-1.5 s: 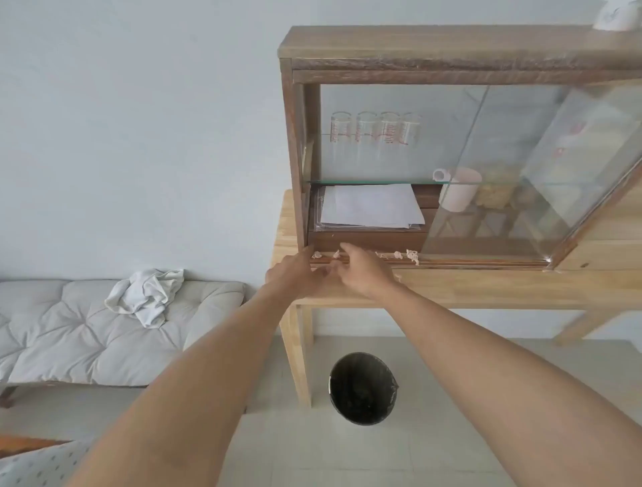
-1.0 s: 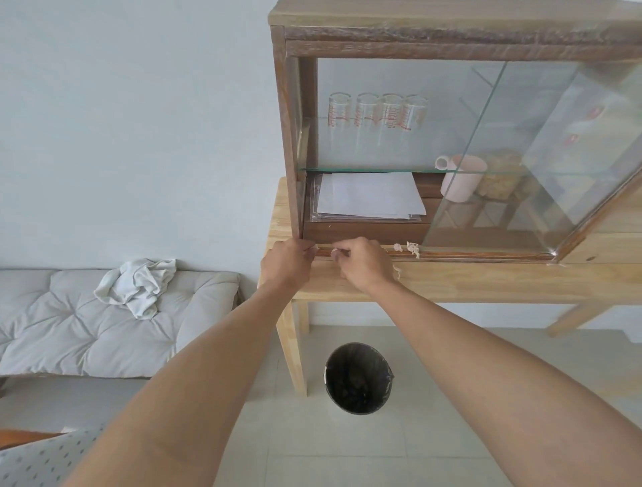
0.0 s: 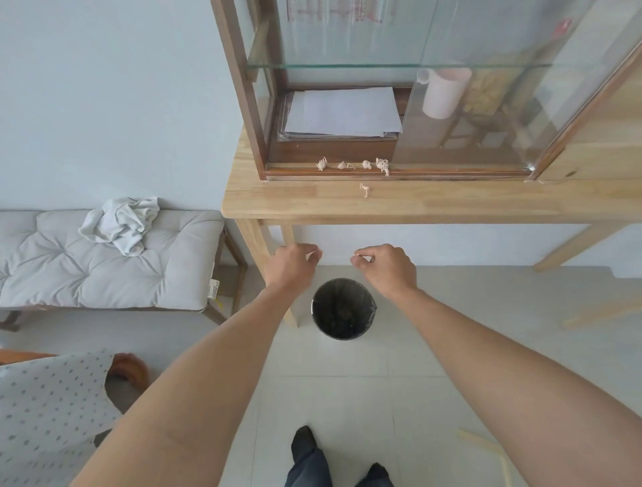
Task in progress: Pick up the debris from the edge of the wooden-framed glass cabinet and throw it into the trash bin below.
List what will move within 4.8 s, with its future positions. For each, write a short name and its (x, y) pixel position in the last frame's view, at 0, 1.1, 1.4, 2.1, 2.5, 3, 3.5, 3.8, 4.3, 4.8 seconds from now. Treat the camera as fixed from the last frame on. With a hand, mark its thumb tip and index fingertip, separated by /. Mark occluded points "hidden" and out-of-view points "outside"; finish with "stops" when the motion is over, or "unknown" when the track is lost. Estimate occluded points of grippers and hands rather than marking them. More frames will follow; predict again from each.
small beige debris scrap: (322, 164) (322, 164) (322, 164) (322, 164) (321, 168) (316, 187) (326, 242) (332, 269) (329, 294) hidden
small beige debris scrap: (343, 165) (343, 165) (343, 165) (343, 165) (338, 164) (354, 189) (379, 244) (373, 273) (346, 295) hidden
left hand: (315, 247)/(318, 243) (334, 254)/(326, 242) (328, 233)/(319, 219) (326, 172)/(320, 155) (325, 167)/(324, 160) (322, 185)/(319, 180) (334, 237)/(332, 232) (340, 264)/(340, 261) (334, 269)/(329, 258) (335, 253)/(328, 239)
right hand: (354, 255)/(354, 254) (362, 256)/(369, 249) (364, 232)/(368, 224) (344, 167)/(351, 154) (343, 165)/(340, 164) (357, 189)/(354, 188) (371, 242)/(369, 241) (367, 270)/(366, 273) (364, 273)/(369, 268) (365, 254)/(368, 247)

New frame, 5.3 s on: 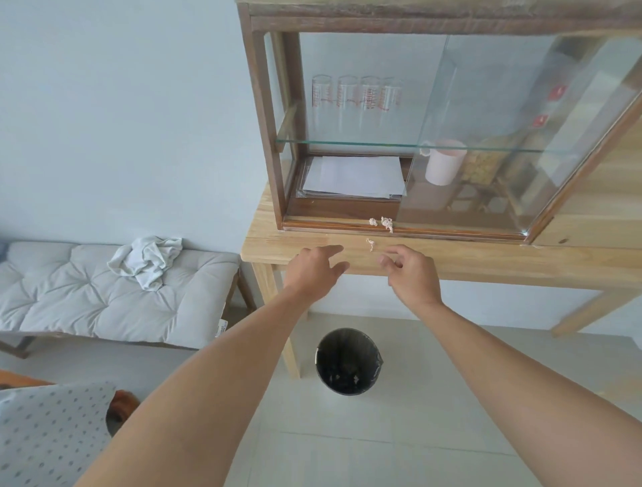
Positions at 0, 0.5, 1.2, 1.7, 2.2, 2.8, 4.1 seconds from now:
small beige debris scrap: (373, 222) (370, 221) (362, 230) (363, 277) (356, 300) (353, 330) hidden
larger stringy debris clump: (387, 223) (386, 223) (390, 229) (390, 266) (384, 308) (358, 335) hidden
left hand: (348, 258)/(340, 242) (371, 225)/(371, 213) (370, 227)/(369, 227) (371, 274)/(370, 271) (362, 297)/(362, 296) (353, 302)/(350, 296) (341, 248)/(333, 237)
right hand: (381, 254)/(383, 250) (383, 223)/(384, 210) (391, 228)/(389, 228) (393, 270)/(391, 266) (384, 306)/(382, 308) (371, 310)/(375, 306) (370, 245)/(369, 243)

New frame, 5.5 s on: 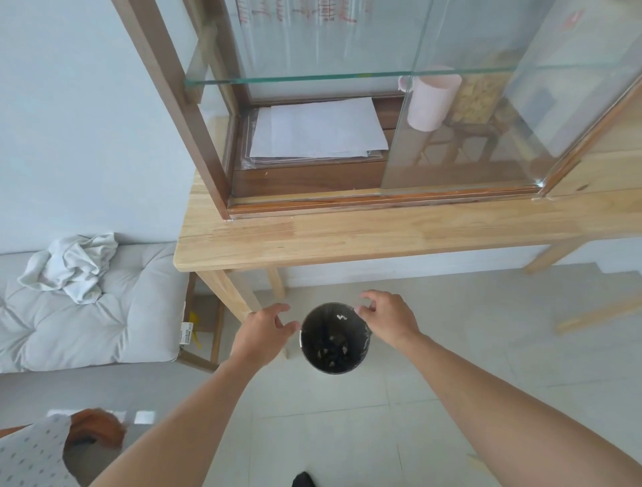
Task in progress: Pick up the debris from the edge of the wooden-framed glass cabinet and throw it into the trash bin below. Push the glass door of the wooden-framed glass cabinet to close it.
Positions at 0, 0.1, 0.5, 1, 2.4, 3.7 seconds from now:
sliding glass cabinet door: (494, 78) (494, 78) (494, 78) (494, 78) (358, 75) (325, 59)
left hand: (296, 319)/(287, 304) (299, 314)/(290, 299) (322, 294)/(308, 273) (262, 200)/(223, 162) (222, 199)/(146, 87) (233, 188)/(180, 105)
right hand: (358, 304)/(359, 294) (362, 303)/(363, 292) (388, 283)/(383, 278) (429, 173)/(422, 162) (322, 105)/outside (410, 124)/(370, 48)

